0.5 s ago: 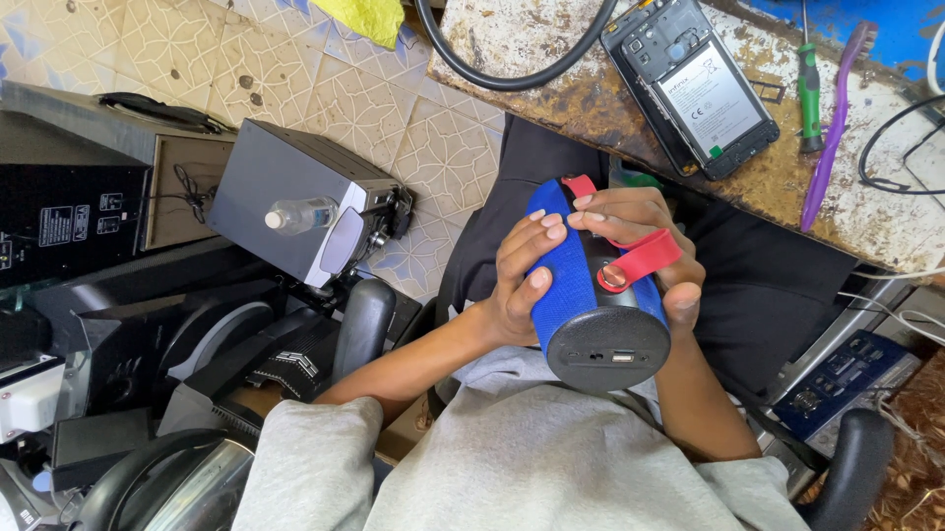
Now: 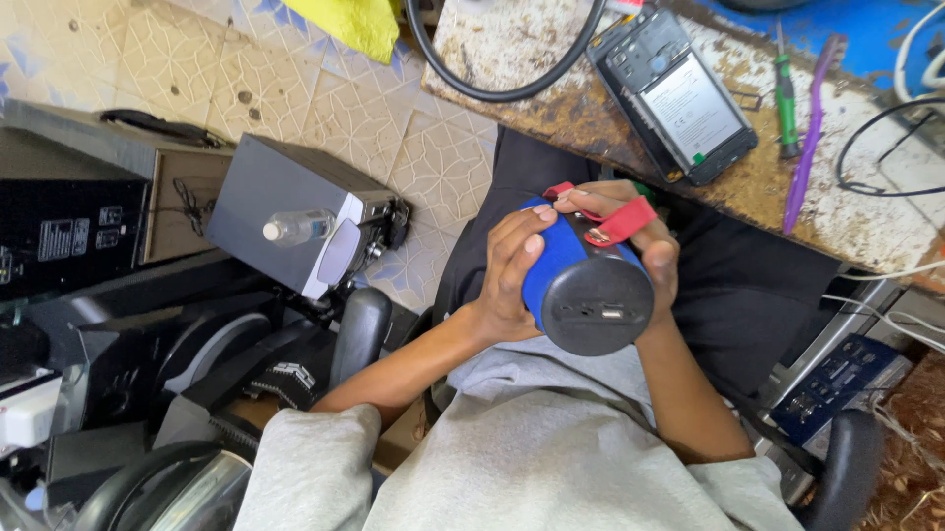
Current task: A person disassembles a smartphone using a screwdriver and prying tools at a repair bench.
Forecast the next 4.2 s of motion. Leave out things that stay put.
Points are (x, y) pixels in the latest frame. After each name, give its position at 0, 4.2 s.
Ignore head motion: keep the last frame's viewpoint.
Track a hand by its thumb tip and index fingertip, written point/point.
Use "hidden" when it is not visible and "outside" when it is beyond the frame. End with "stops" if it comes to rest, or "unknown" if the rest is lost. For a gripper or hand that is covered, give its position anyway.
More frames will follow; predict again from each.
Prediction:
right hand: (669, 249)/(573, 200) (601, 215)/(588, 205)

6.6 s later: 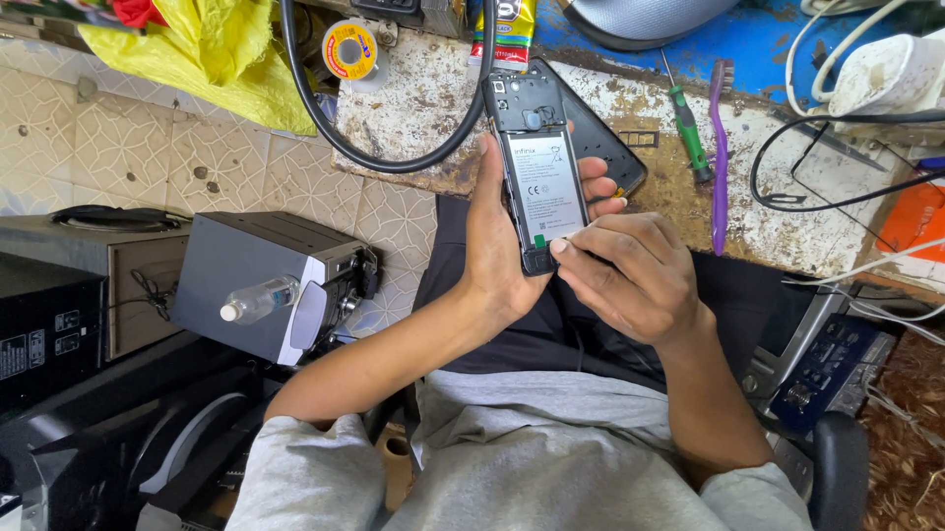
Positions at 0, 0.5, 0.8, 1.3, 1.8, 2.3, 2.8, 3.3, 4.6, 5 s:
opened smartphone with exposed battery: (537, 171) (528, 178) (534, 185) (484, 113) (490, 114) (511, 123) (510, 130) (513, 131) (522, 134) (523, 134)
small black plastic board cover: (548, 258) (546, 262) (543, 271) (526, 210) (531, 208) (544, 219) (541, 225) (544, 225) (563, 250) (565, 249)
thin metal prying blade: hidden hidden hidden hidden hidden (731, 156) (731, 156) (731, 156) (627, 245) (626, 243)
left hand: (479, 140)/(573, 132) (467, 152)/(564, 149) (474, 159)/(581, 167) (418, 105)/(532, 75) (430, 98)/(531, 68) (458, 102)/(555, 68) (457, 105)/(555, 75) (461, 106)/(558, 77) (441, 134)/(583, 77) (445, 139)/(588, 82)
right hand: (563, 258)/(560, 245) (557, 262)/(557, 251) (574, 262)/(561, 256) (721, 160)/(713, 132) (771, 169)/(752, 152) (714, 166)/(726, 135) (727, 169)/(720, 151) (754, 158)/(752, 137) (633, 258)/(623, 243) (633, 255)/(623, 243)

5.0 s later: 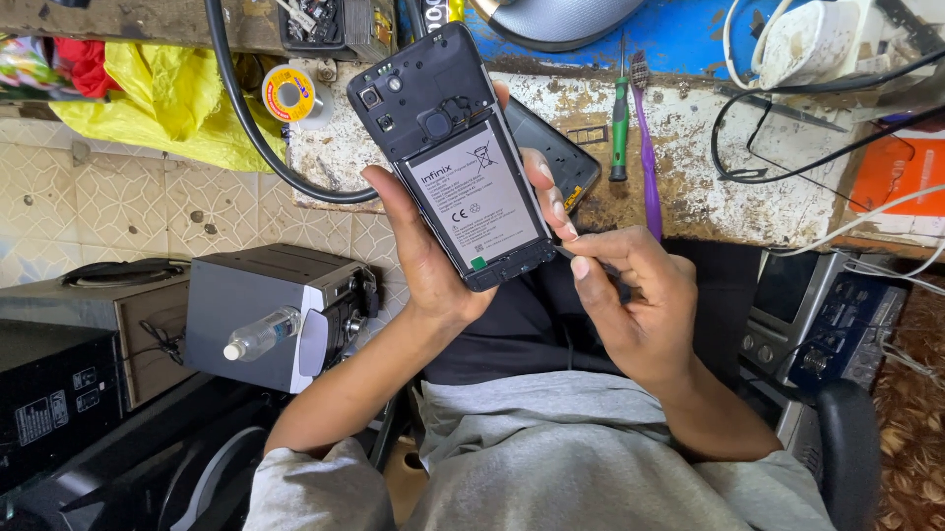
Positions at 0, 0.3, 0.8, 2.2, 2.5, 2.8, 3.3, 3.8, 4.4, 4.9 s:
opened smartphone with exposed battery: (450, 158) (450, 157) (458, 172) (465, 165) (464, 166) (465, 166) (467, 169) (468, 174) (455, 160) (456, 155)
small black plastic board cover: (511, 264) (511, 263) (510, 261) (503, 251) (502, 251) (504, 252) (505, 254) (511, 250) (495, 235) (501, 229)
thin metal prying blade: (565, 252) (566, 251) (551, 237) (538, 254) (538, 253) (538, 256) (542, 257) (546, 237) (597, 181) (636, 138)
left hand: (366, 178)/(503, 100) (366, 179)/(503, 102) (396, 206)/(530, 174) (394, 146)/(494, 103) (392, 146)/(494, 103) (391, 146)/(494, 103) (397, 149)/(498, 107) (403, 157)/(499, 113) (390, 138)/(482, 98) (392, 141)/(485, 104)
right hand: (580, 261)/(571, 249) (582, 261)/(572, 250) (564, 254)/(556, 238) (559, 262)/(554, 257) (560, 260)/(554, 259) (559, 259)/(553, 260) (553, 263)/(558, 263) (556, 247)/(560, 242) (628, 145)/(620, 135) (526, 224)/(520, 189)

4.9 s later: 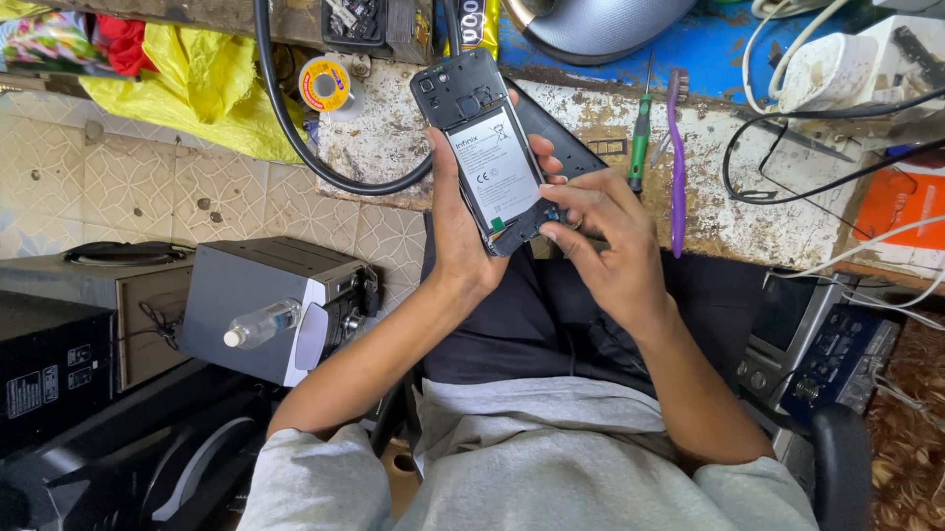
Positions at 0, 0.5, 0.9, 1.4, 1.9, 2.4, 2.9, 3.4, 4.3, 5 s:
opened smartphone with exposed battery: (486, 153) (473, 146) (472, 141) (442, 129) (452, 131) (466, 147) (467, 149) (470, 156) (464, 147) (476, 153)
small black plastic board cover: (524, 227) (510, 217) (509, 207) (533, 118) (535, 142) stops
left hand: (427, 135)/(517, 107) (408, 121)/(513, 119) (410, 117)/(508, 115) (394, 114)/(470, 84) (396, 111)/(484, 83) (420, 120)/(494, 97) (430, 132)/(505, 121) (446, 148)/(522, 149) (402, 115)/(528, 119) (420, 123)/(514, 98)
right hand: (546, 226)/(543, 191) (530, 209)/(518, 187) (537, 191)/(520, 183) (561, 115)/(564, 117) (525, 190)/(516, 179) (518, 201)/(508, 195) (498, 224)/(495, 206) (512, 222)/(509, 227) (520, 223)/(518, 210) (543, 220)/(531, 213)

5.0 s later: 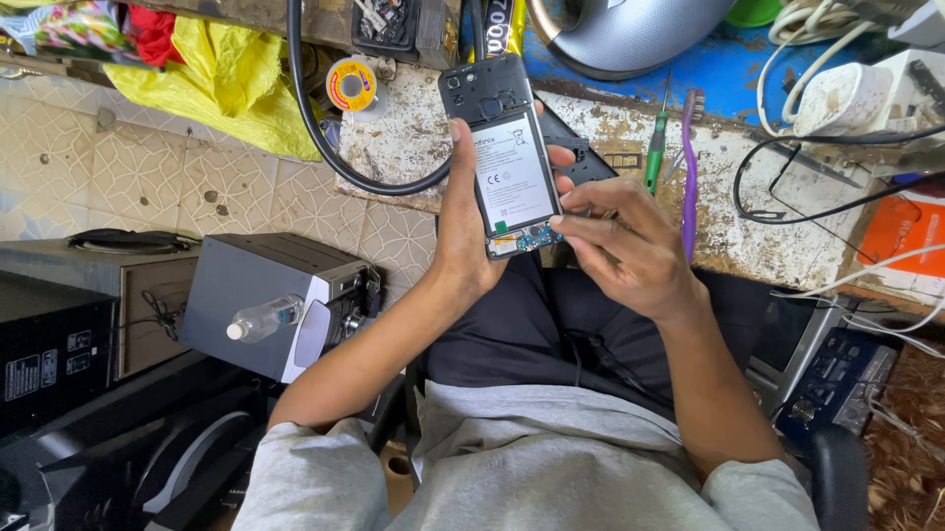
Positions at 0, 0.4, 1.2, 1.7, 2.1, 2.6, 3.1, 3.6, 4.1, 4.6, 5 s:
opened smartphone with exposed battery: (502, 158) (493, 158) (486, 158) (485, 160) (496, 168) (537, 172) (515, 166) (485, 152) (476, 150) (473, 235) (494, 237)
black phone back cover: (573, 159) (573, 159) (573, 159) (573, 159) (573, 159) (573, 159) (573, 159) (573, 159) (573, 159) (551, 166) (583, 127)
small black plastic board cover: (577, 153) (577, 153) (577, 153) (577, 153) (577, 153) (577, 153) (577, 153) (577, 153) (577, 153) (577, 153) (581, 121)
left hand: (451, 126)/(542, 107) (436, 128)/(555, 136) (445, 132)/(545, 152) (446, 139)/(545, 153) (464, 144)/(552, 164) (539, 153)/(565, 176) (482, 143)/(566, 168) (438, 136)/(562, 135) (427, 129)/(540, 131) (455, 206)/(495, 220) (490, 210)/(502, 213)
right hand: (564, 227)/(553, 220) (557, 222)/(547, 210) (543, 234)/(536, 222) (552, 230)/(538, 220) (554, 234)/(535, 233) (513, 273)/(524, 266) (541, 247)/(537, 226) (555, 235)/(554, 231) (575, 233)/(564, 224) (531, 210)/(562, 171) (572, 169)/(592, 143)

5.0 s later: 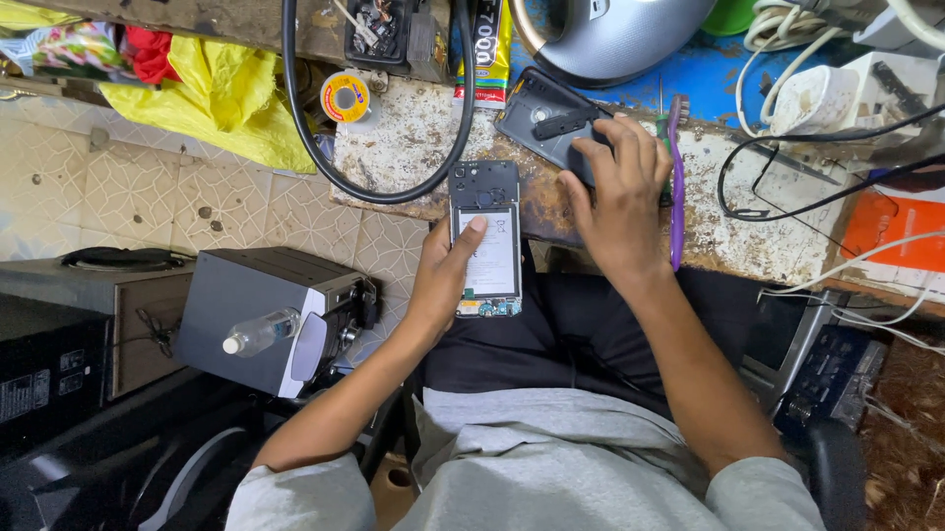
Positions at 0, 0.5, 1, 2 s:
opened smartphone with exposed battery: (486, 239) (496, 224) (502, 206) (501, 179)
small black plastic board cover: (565, 122) (579, 105) stops
left hand: (481, 213)/(494, 215) (490, 219)/(498, 209) (502, 235)/(454, 180) (503, 258)/(498, 237)
right hand: (560, 172)/(578, 145) (560, 248)/(545, 272) (551, 258)/(531, 259) (609, 333)/(578, 294)

